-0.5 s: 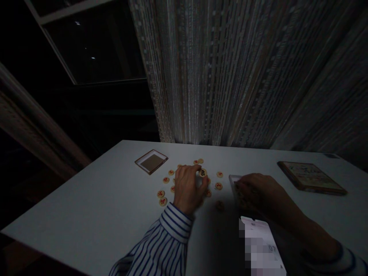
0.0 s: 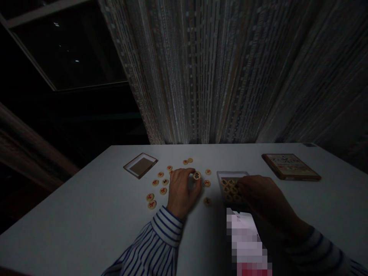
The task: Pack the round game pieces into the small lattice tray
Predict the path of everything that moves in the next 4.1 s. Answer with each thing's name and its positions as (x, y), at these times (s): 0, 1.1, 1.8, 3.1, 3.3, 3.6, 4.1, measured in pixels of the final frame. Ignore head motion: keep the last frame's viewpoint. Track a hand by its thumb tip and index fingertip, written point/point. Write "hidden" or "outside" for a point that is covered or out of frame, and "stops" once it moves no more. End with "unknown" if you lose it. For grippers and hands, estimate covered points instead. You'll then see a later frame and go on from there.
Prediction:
round wooden game piece with black character: (197, 176) (229, 184) (235, 184) (228, 182) (228, 174) (228, 167) (226, 170)
left hand: (197, 178)/(196, 172) (228, 190)/(225, 179) (229, 187)/(231, 183) (225, 182)/(225, 179) (219, 180)/(217, 176) (215, 181)/(214, 175) (218, 186)/(222, 182)

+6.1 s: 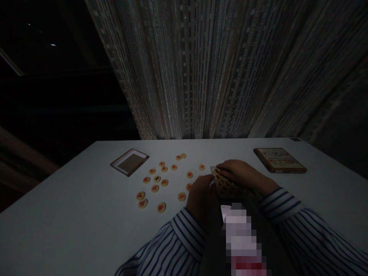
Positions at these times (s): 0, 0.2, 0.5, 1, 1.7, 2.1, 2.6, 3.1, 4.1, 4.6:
left hand: (212, 184)/(216, 178) (212, 184)/(216, 178) (213, 184)/(217, 178) (213, 184)/(217, 178) (214, 185)/(217, 178) (214, 184)/(217, 177) (214, 185)/(217, 178) (214, 185)/(217, 178) (222, 193)/(222, 191) (223, 194)/(222, 192)
right hand: (219, 171)/(216, 169) (221, 171)/(216, 170) (221, 172)/(216, 171) (220, 172)/(217, 171) (220, 172)/(216, 171) (220, 172)/(217, 172) (220, 172)/(216, 171) (220, 171)/(216, 171) (231, 166)/(230, 169) (231, 165)/(231, 168)

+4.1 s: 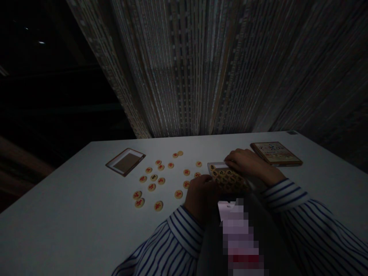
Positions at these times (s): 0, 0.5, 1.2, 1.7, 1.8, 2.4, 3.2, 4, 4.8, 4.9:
left hand: (219, 189)/(219, 187) (219, 190)/(219, 188) (218, 189)/(218, 189) (216, 186)/(218, 184) (215, 185)/(218, 184) (212, 181)/(215, 177) (190, 169)/(191, 167) (201, 202)/(203, 187) (199, 198)/(202, 187) (199, 198)/(202, 186)
right hand: (228, 162)/(227, 165) (228, 161)/(228, 164) (228, 160)/(228, 164) (227, 154)/(228, 157) (227, 154)/(228, 156) (228, 153)/(227, 155) (230, 159)/(225, 159) (229, 188)/(227, 191) (228, 194)/(224, 193) (228, 194)/(224, 194)

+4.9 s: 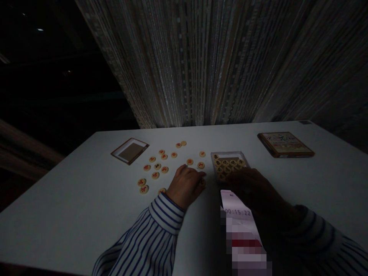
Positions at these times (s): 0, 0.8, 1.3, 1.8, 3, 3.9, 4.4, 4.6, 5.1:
round wooden game piece with black character: (203, 183) (204, 174) (206, 174) (204, 173) (212, 169) (230, 163) (232, 168) (232, 168) (238, 164)
left hand: (202, 186)/(206, 175) (205, 178)/(204, 165) (211, 178)/(205, 168) (211, 175)/(203, 170) (211, 169)/(209, 164) (227, 161)/(226, 157) (230, 168)/(229, 164) (231, 168)/(230, 165) (219, 163)/(219, 161)
right hand: (232, 183)/(228, 183) (232, 183)/(228, 182) (232, 182)/(229, 182) (233, 182)/(229, 183) (234, 177)/(234, 184) (246, 169)/(239, 169) (232, 174)/(227, 168) (231, 175)/(226, 167) (238, 170)/(235, 161)

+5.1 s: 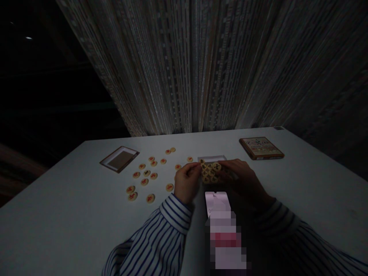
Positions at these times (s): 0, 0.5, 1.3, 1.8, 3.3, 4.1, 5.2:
round wooden game piece with black character: (217, 166) (219, 163) (216, 158) (208, 157) (210, 160) stops
left hand: (201, 167)/(202, 165) (201, 173)/(203, 169) (200, 174)/(203, 170) (200, 174)/(203, 171) stops
right hand: (218, 172)/(216, 164) (221, 167)/(219, 160) (218, 161)/(215, 156) (211, 159)/(209, 157) (211, 161)/(211, 161) stops

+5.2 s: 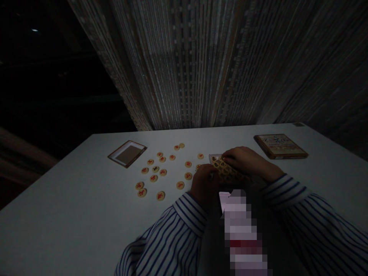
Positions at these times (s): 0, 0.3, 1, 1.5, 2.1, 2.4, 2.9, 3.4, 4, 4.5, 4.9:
right hand: (225, 159)/(222, 159) (225, 159)/(221, 159) (225, 159)/(221, 159) (225, 159)/(220, 159) (225, 156)/(221, 155) (229, 153)/(226, 153) (245, 166)/(244, 164) (244, 167)/(240, 167) (248, 164)/(245, 167) (245, 165)/(244, 168) (244, 167)/(243, 169)

